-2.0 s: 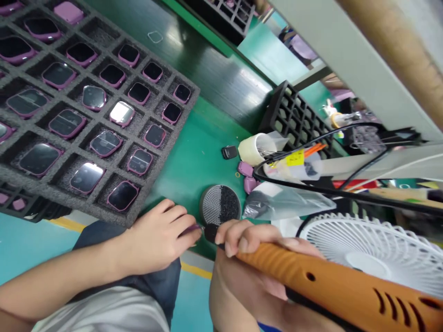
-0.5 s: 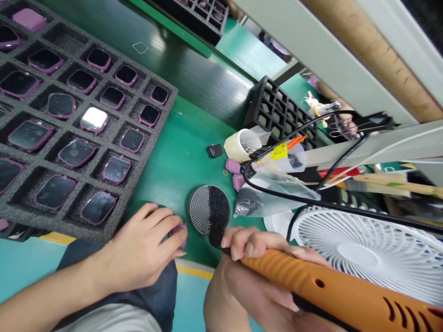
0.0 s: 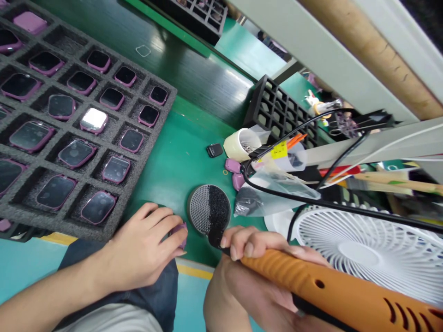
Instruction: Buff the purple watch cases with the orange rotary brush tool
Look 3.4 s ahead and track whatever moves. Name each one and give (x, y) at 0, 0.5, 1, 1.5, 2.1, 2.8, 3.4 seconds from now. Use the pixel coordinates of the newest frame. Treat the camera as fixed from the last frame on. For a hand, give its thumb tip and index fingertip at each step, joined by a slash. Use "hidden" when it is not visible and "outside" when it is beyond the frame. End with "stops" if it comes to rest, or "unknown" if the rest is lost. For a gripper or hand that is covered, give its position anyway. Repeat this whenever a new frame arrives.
orange rotary tool: (339, 294) (312, 300) (293, 283) (270, 276) (362, 297) (338, 279) (327, 293)
left hand: (182, 246)/(186, 233) (182, 251)/(187, 240) (184, 252)/(188, 237) (185, 252)/(188, 237) (167, 250)/(188, 236) (182, 245)/(184, 235) (182, 246)/(187, 237)
right hand: outside/(298, 252) outside/(313, 276) (318, 312)/(282, 257) (282, 279)/(269, 255) outside/(302, 248) (383, 319)/(295, 242) outside/(288, 256)

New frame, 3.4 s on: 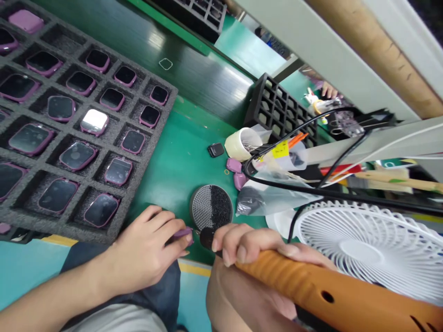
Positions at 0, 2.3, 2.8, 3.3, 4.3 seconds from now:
orange rotary tool: (336, 297) hidden (279, 250) stops
purple watch case: (182, 233) (47, 65) hidden hidden hidden
left hand: (185, 247)/(190, 238) (95, 88)/(89, 69) unknown

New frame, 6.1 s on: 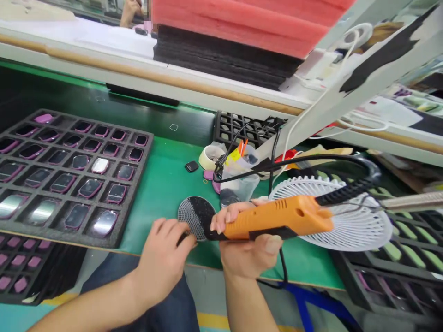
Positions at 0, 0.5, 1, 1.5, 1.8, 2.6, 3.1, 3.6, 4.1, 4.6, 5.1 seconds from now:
orange rotary tool: (273, 219) (260, 217) (260, 219) (261, 221) (262, 222) (253, 224) (245, 223) (243, 224) (243, 227) (235, 225) (222, 224)
purple watch case: (184, 237) (167, 228) (167, 227) (167, 228) (167, 229) (170, 235) (168, 234) stops
left hand: (189, 240)/(194, 239) (172, 239)/(176, 234) (172, 239)/(177, 234) (173, 240)/(178, 234) (173, 241)/(178, 235) (181, 249)/(185, 244) (181, 249)/(185, 243) (181, 249)/(184, 241) stops
right hand: (272, 231)/(253, 202) (266, 236)/(241, 208) (271, 239)/(239, 208) (271, 241)/(238, 209) (271, 243)/(239, 210) (289, 259)/(226, 210) (263, 244)/(221, 209) (272, 252)/(219, 210) (281, 264)/(219, 213) (273, 266)/(211, 210) (247, 259)/(199, 210)

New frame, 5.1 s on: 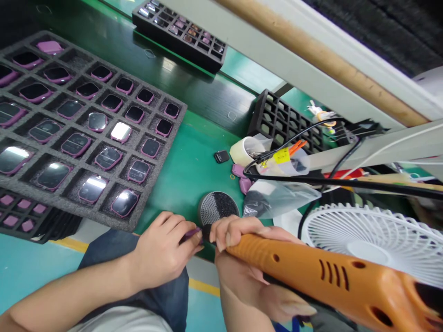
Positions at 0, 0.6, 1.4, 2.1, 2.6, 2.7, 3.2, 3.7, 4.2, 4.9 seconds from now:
orange rotary tool: (308, 268) (355, 277) (376, 297) (334, 280) (317, 281) (315, 280) (359, 259) (340, 254) (343, 259) (351, 289)
left hand: (200, 244)/(200, 236) (197, 245)/(198, 234) (198, 253)/(200, 241) (200, 252)/(201, 241) (201, 251)/(200, 241) (201, 251)/(200, 241) (193, 255)/(201, 245) (191, 250)/(199, 246) (197, 253)/(203, 243) (197, 248)/(202, 242)
right hand: outside/(263, 233) (394, 330)/(308, 239) outside/(334, 255) outside/(292, 243) outside/(272, 241) outside/(268, 240) (355, 274)/(374, 227) (351, 269)/(336, 223) (358, 280)/(340, 228) outside/(334, 248)

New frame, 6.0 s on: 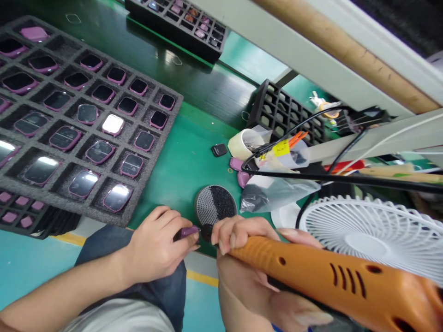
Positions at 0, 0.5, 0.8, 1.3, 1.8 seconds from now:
orange rotary tool: (313, 272) (341, 249) (336, 251) (325, 249) (337, 269)
left hand: (194, 242)/(196, 236) (185, 240)/(196, 231) (193, 246)/(194, 231) stops
right hand: outside/(290, 235) (354, 269)/(313, 215) (357, 279)/(304, 218) (349, 289)/(295, 219) outside/(310, 232)

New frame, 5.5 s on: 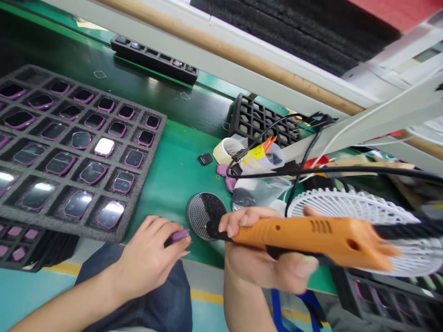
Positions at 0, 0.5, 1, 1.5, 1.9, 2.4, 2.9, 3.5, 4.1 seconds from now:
orange rotary tool: (301, 237) (283, 241) (272, 242) (261, 244) (317, 247) (298, 232) (321, 251) (293, 254) (275, 253)
left hand: (183, 247)/(190, 239) (187, 245)/(187, 242) (187, 243)/(186, 243) (187, 243)/(187, 243) (185, 251)/(190, 237) (189, 257)/(187, 238) (189, 254)/(191, 242) stops
right hand: (321, 261)/(314, 210) (294, 268)/(230, 227) unknown

